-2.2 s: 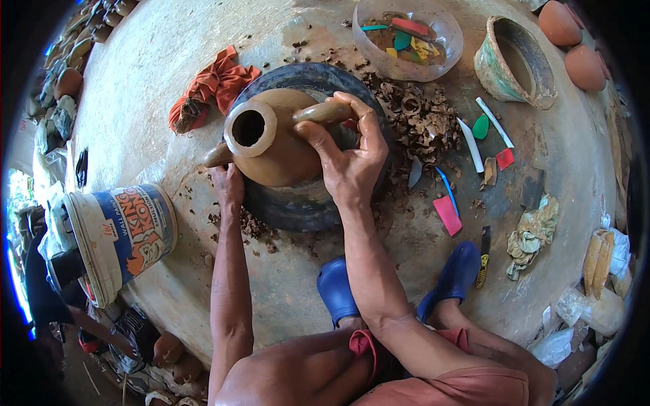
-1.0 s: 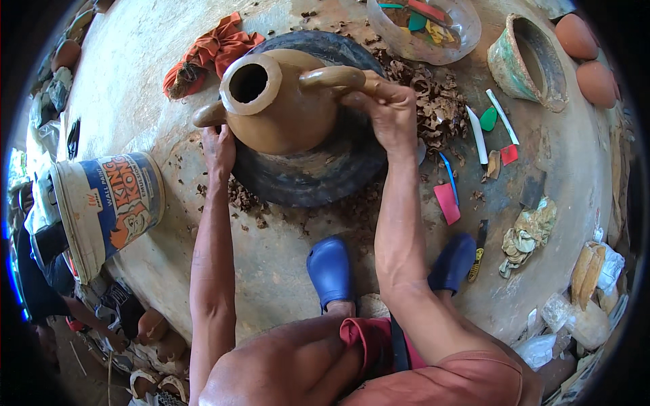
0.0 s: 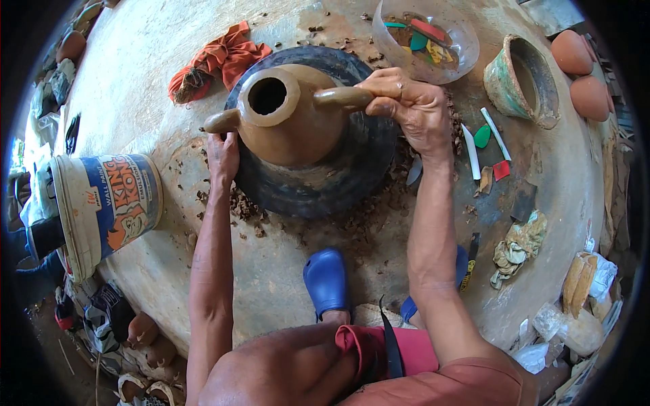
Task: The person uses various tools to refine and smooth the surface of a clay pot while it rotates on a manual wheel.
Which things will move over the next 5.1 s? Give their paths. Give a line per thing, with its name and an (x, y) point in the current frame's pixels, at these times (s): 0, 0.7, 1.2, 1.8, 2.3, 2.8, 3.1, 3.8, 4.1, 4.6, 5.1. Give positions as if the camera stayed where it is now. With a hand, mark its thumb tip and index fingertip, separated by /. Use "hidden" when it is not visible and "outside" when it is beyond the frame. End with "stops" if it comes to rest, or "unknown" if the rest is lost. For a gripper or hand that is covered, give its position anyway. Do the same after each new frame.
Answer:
round black pottery wheel: (311, 140) (312, 140) (309, 140) (313, 138) (314, 138) (320, 136) (327, 134) (307, 139) stops
left hand: (233, 125)/(232, 117) (235, 125)/(229, 114) (235, 125)/(232, 117) (238, 122)/(233, 114) (237, 127)/(231, 113) (247, 125)/(233, 114) (250, 124)/(238, 112) (237, 133)/(223, 120) stops
right hand: (366, 113)/(363, 85) (349, 113)/(350, 87) (352, 106)/(362, 88) (350, 125)/(354, 112) (337, 141)/(344, 113) (329, 141)/(344, 112) (329, 141)/(342, 120) (329, 134)/(352, 115) (320, 102)/(366, 73) (321, 95)/(360, 71) (353, 93)/(369, 82)

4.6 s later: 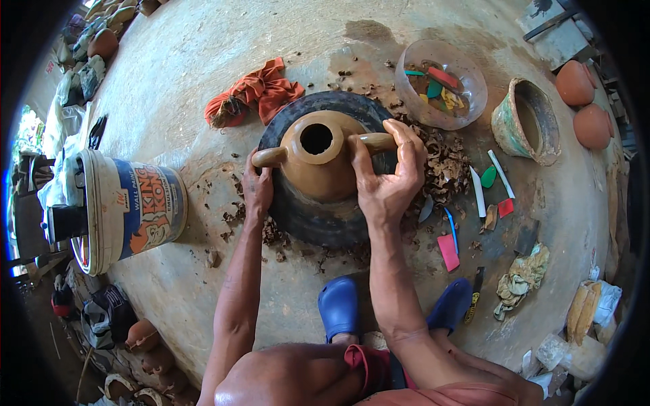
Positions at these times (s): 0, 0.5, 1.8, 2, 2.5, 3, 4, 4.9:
two-handled brown clay pot: (323, 154) (325, 154) (323, 153) (322, 154) (324, 154) (323, 153) (321, 154) (349, 144)
left hand: (268, 161)/(257, 147) (268, 160)/(258, 148) (265, 156)/(264, 148) (265, 156)/(263, 147) (267, 154)/(265, 146) (270, 149)/(268, 141) (271, 145)/(272, 137) (266, 180)/(248, 176)
right hand: (353, 140)/(387, 122) (380, 140)/(393, 131) (378, 152)/(381, 143) (378, 154)/(384, 141) (376, 146)/(378, 141) (373, 158)/(389, 142) (364, 154)/(392, 146) (366, 185)/(381, 181)

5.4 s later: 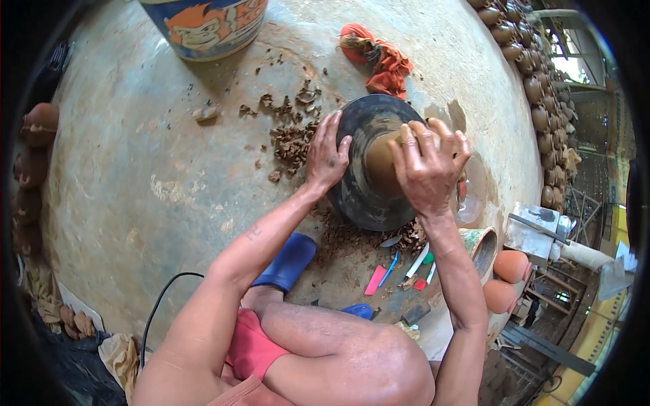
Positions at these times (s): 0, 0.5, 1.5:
two-handled brown clay pot: (391, 162) (394, 163) (413, 159)
left hand: (349, 137)/(337, 111) (356, 126)/(349, 101) (345, 136)/(335, 111)
right hand: (398, 143)/(410, 131) (401, 134)/(410, 125) (370, 154)/(395, 143)

